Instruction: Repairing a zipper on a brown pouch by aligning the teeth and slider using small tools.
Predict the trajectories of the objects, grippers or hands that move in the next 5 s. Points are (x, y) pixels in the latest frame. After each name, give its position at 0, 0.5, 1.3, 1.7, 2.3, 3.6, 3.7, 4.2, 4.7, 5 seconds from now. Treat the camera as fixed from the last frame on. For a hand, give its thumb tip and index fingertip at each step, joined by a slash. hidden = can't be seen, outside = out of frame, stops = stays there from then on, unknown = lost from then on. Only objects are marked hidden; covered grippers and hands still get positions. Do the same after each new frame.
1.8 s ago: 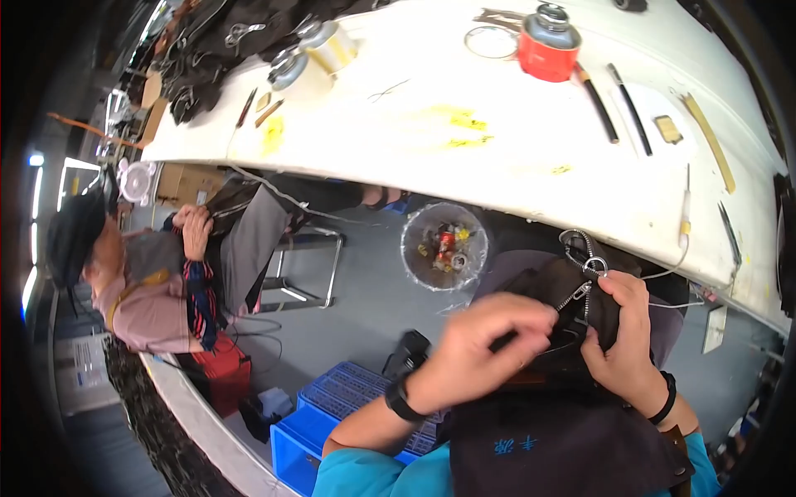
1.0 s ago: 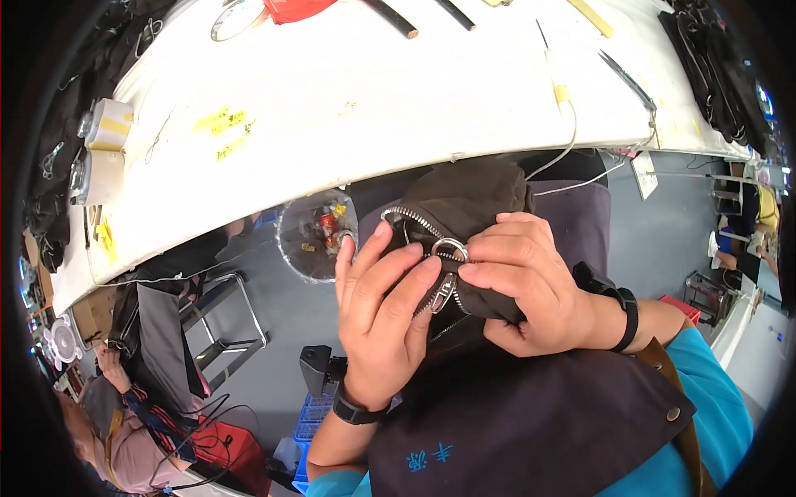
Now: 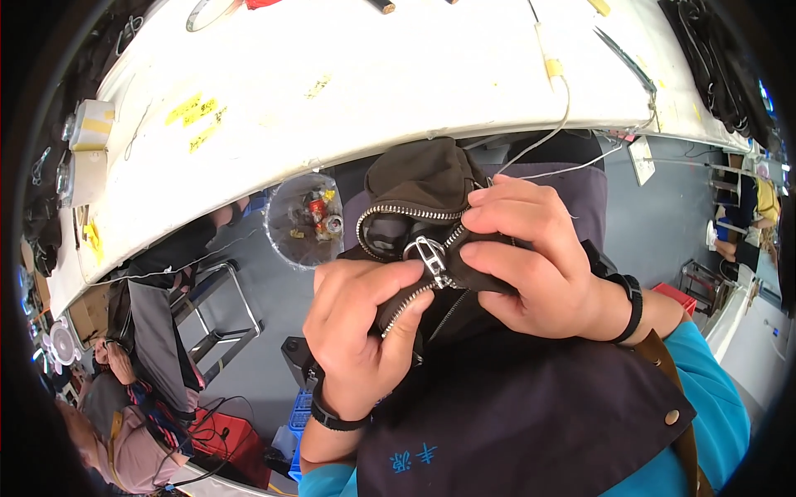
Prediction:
brown zippered pouch: (429, 242) (446, 301) (446, 310) (434, 311) (441, 309) (442, 305) (447, 306) (453, 305) stops
left hand: (426, 286)/(409, 275) (426, 301)/(426, 296) (421, 291)/(411, 274) (393, 280)/(385, 265) (418, 280)/(408, 273) (416, 287)/(397, 284) (425, 294)/(405, 288) (421, 295)/(420, 281) (409, 276)/(416, 275) (407, 279)/(416, 281)
right hand: (486, 266)/(472, 249) (468, 309)/(462, 294) (442, 278)/(432, 283) (440, 277)/(440, 283) (436, 267)/(434, 277) (444, 267)/(443, 283) (448, 263)/(442, 277) (442, 257)/(443, 285) (436, 258)/(442, 282) (439, 264)/(446, 285)

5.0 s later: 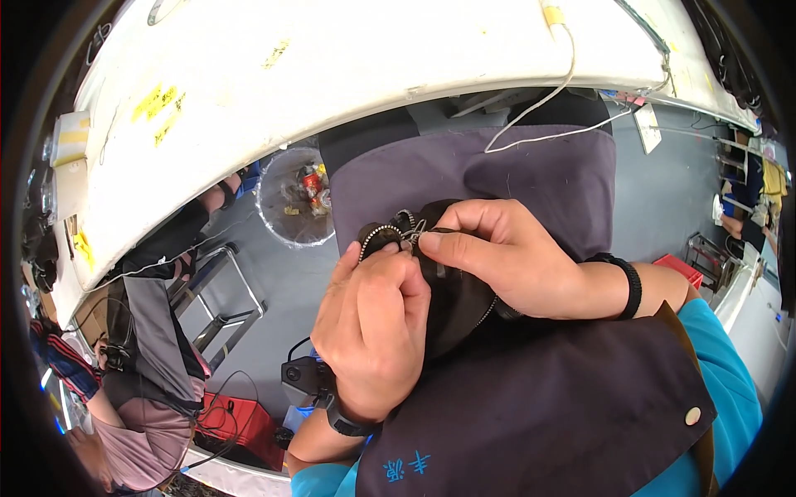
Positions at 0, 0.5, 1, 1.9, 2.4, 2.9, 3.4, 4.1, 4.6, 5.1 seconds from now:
brown zippered pouch: (445, 286) (441, 285) (410, 295) (405, 294) (411, 239) (401, 244) (401, 270) (404, 277) (414, 267) (440, 239)
left hand: (392, 259)/(400, 262) (390, 263)/(377, 257) (232, 255)/(206, 266) (114, 247)/(109, 232) (410, 403)/(413, 306) (378, 303)/(386, 231) (392, 331)/(378, 250) (421, 347)/(421, 339) (367, 315)/(419, 223) (426, 303)/(420, 297)
right hand: (428, 241)/(436, 265) (427, 247)/(435, 268) (445, 235)/(453, 258) (429, 229)/(434, 250) (459, 306)/(452, 289) (439, 339)/(446, 272) (466, 270)/(483, 291) (502, 231)/(497, 261) (511, 289)/(528, 295) (592, 177)/(587, 208)

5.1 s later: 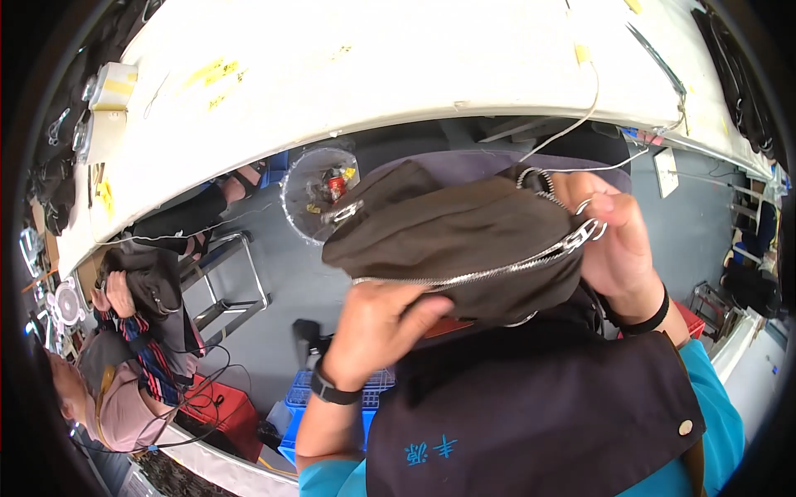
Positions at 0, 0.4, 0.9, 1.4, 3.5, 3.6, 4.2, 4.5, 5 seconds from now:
brown zippered pouch: (460, 242) (442, 224) (434, 233) (448, 251) (449, 235) (447, 233) (408, 208) (403, 212) (420, 232)
left hand: (437, 304)/(431, 299) (450, 303)/(436, 301) (385, 314)/(367, 246) (413, 357)/(385, 298) (396, 275)/(389, 269) (395, 273)/(388, 267) (441, 268)/(362, 226) (380, 254)/(378, 221) (388, 250)/(409, 252)
right hand: (601, 196)/(595, 226) (584, 167)/(592, 121) (475, 288)/(478, 285) (541, 278)/(526, 288) (434, 267)/(411, 257) (434, 266)/(411, 255) (435, 231)/(391, 209) (434, 255)/(436, 237) (429, 222)/(444, 258)

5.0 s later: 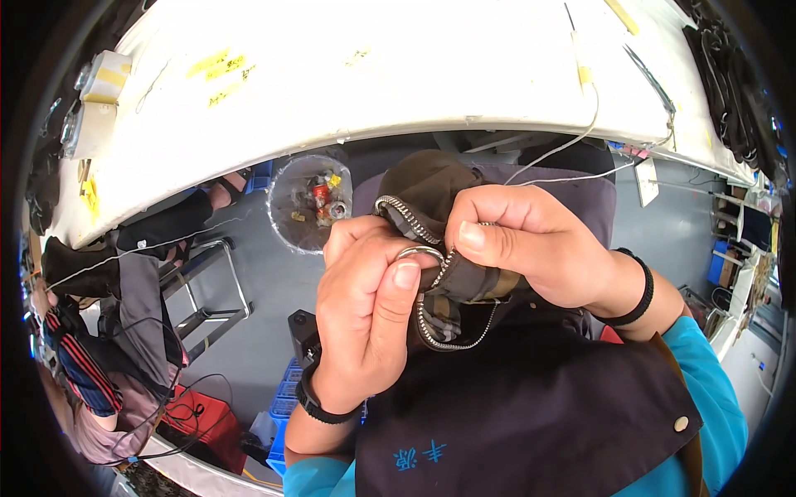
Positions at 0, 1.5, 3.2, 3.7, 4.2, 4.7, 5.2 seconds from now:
brown zippered pouch: (445, 242) (463, 228) (417, 246) (432, 242) (463, 250) (494, 294) (476, 282)
left hand: (413, 260)/(429, 262) (369, 285)/(334, 296) (385, 295)/(365, 321) (371, 284)/(337, 263) (377, 262)/(382, 261) (391, 276)/(414, 276) (417, 310)/(401, 280)
right hand: (461, 233)/(467, 268) (526, 236)/(550, 226) (518, 260)/(520, 226) (474, 293)/(447, 282) (537, 346)/(512, 264) (467, 311)/(465, 328) (440, 282)/(444, 305)

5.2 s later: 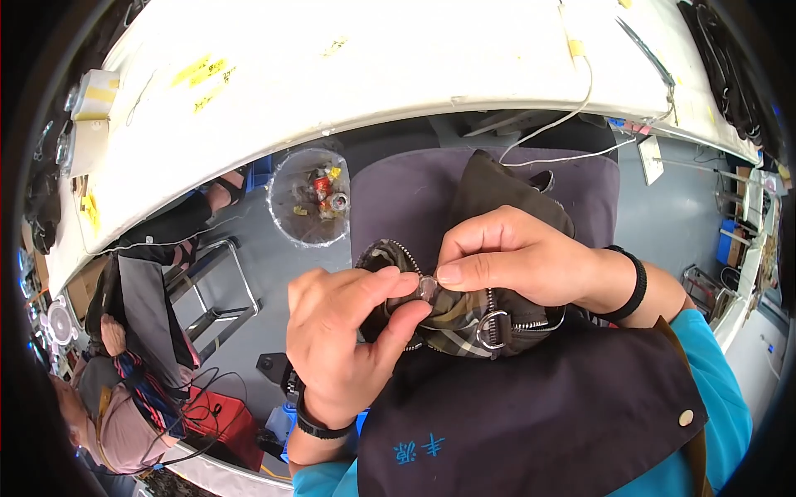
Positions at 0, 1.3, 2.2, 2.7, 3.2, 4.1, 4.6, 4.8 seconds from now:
brown zippered pouch: (479, 273) (482, 269) (472, 267) (459, 252) (462, 258) (441, 239) (433, 241) (438, 247)
left hand: (421, 303)/(402, 275) (398, 303)/(379, 280) (372, 308)/(339, 281) (166, 227)/(161, 233) (141, 191)/(120, 193) (408, 318)/(401, 333) (412, 339)/(421, 345) (428, 347)/(444, 353)
right hand: (442, 275)/(448, 297) (434, 298)/(443, 307) (423, 282)/(432, 296) (435, 264)/(444, 280) (430, 269)/(438, 283) (457, 321)/(486, 318) (459, 328)/(489, 322) (464, 310)/(446, 304)

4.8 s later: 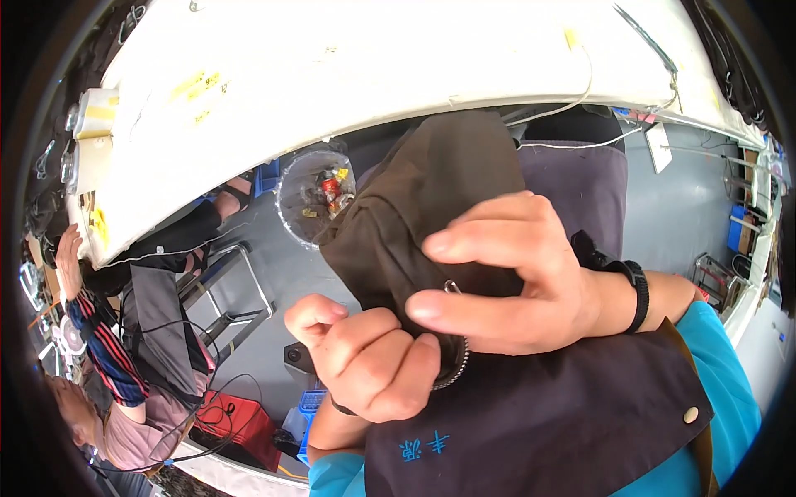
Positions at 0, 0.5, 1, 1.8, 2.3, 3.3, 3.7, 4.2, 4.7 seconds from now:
brown zippered pouch: (423, 230) (433, 205) (464, 181) (470, 199) (458, 202) (451, 200) (478, 224) (476, 220) (466, 240)
left hand: (422, 340)/(436, 345) (393, 245)/(351, 243) (449, 224)/(403, 204) (406, 186)/(400, 189) (378, 196)/(379, 204) (425, 289)/(433, 241) (470, 319)/(457, 259) (467, 337)/(464, 273) (460, 298)/(472, 273)
right hand: (455, 298)/(430, 290) (505, 243)/(485, 229) (558, 140)/(541, 124) (571, 115)/(503, 135) (557, 139)/(509, 141) (515, 315)/(494, 292) (496, 235)/(481, 238) (492, 246)/(482, 250) (476, 235)/(462, 211)

